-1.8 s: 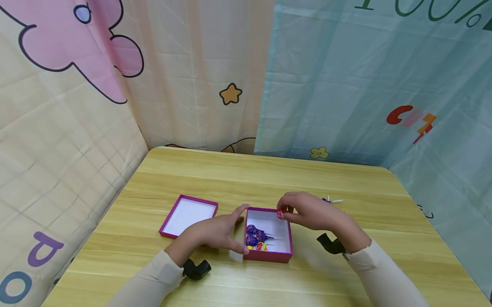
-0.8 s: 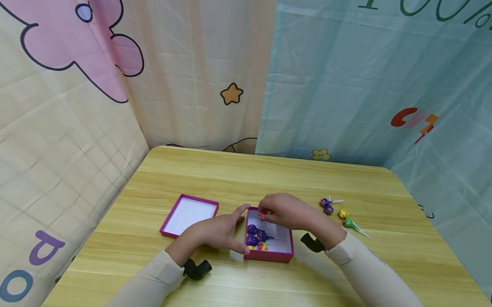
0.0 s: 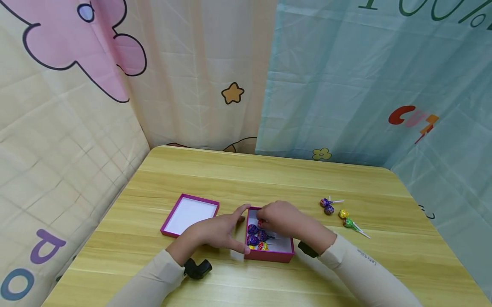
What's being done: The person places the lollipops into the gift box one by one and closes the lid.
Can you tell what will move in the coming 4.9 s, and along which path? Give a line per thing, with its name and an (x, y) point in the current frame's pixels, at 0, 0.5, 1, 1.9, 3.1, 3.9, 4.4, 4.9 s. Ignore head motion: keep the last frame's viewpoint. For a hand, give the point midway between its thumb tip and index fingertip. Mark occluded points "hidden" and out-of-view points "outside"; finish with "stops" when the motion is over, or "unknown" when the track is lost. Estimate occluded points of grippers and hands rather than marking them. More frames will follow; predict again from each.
right hand: (258, 228) (258, 228) (260, 228) (259, 230) (257, 233) (276, 213) (302, 206) (323, 209)

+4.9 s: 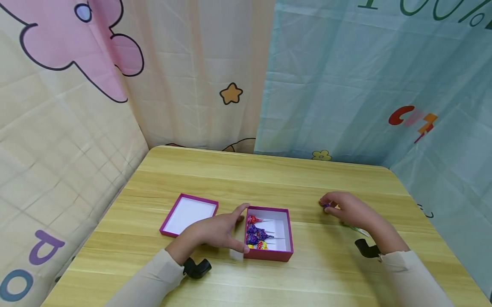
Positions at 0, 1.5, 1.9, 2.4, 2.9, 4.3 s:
green lollipop: hidden (347, 222) (345, 222) (341, 221) (336, 221) (314, 217)
right hand: (322, 208) (345, 226) (344, 225) (338, 224) (334, 224) (312, 219)

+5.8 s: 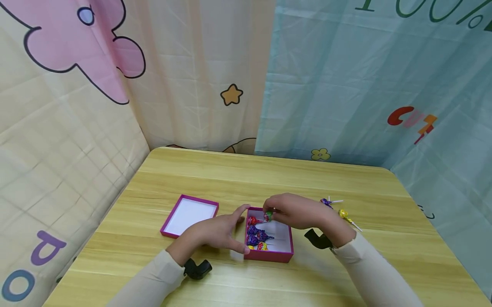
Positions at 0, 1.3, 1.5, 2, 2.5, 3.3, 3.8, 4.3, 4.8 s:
green lollipop: (270, 215) (261, 222) (261, 223) stops
right hand: (265, 219) (259, 229) (258, 229) (260, 228) (263, 228) (261, 229) (263, 227) (287, 219) (314, 212)

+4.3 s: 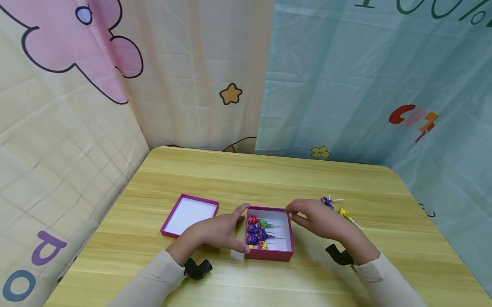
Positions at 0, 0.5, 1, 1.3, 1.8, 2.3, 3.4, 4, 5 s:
yellow lollipop: (344, 212) hidden hidden hidden hidden (345, 212) (334, 205) (326, 205) (307, 206)
right hand: (286, 218) (314, 211) (329, 211) (336, 211) (341, 211) (342, 215) (332, 208) (323, 208) (304, 210)

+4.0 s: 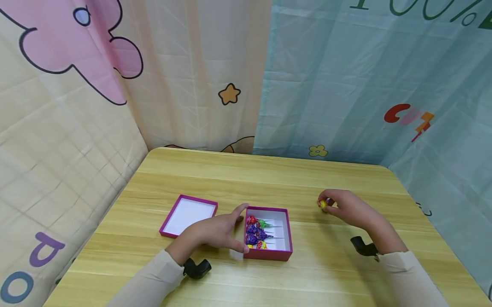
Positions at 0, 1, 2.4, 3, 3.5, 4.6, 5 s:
yellow lollipop: (324, 205) (305, 205) (281, 209) (270, 213) (263, 219) (256, 222) (256, 222)
right hand: (320, 208) (302, 209) (277, 213) (266, 216) (259, 221) (252, 225) (251, 224)

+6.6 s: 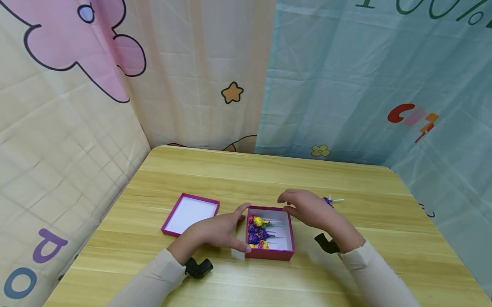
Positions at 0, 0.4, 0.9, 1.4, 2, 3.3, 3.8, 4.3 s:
purple lollipop: (326, 200) (326, 200) (326, 200) (326, 200) (322, 198) (312, 194) (303, 196) (295, 199)
right hand: (279, 210) (291, 203) (309, 197) (319, 200) (318, 202) (307, 200) (298, 202) (292, 204)

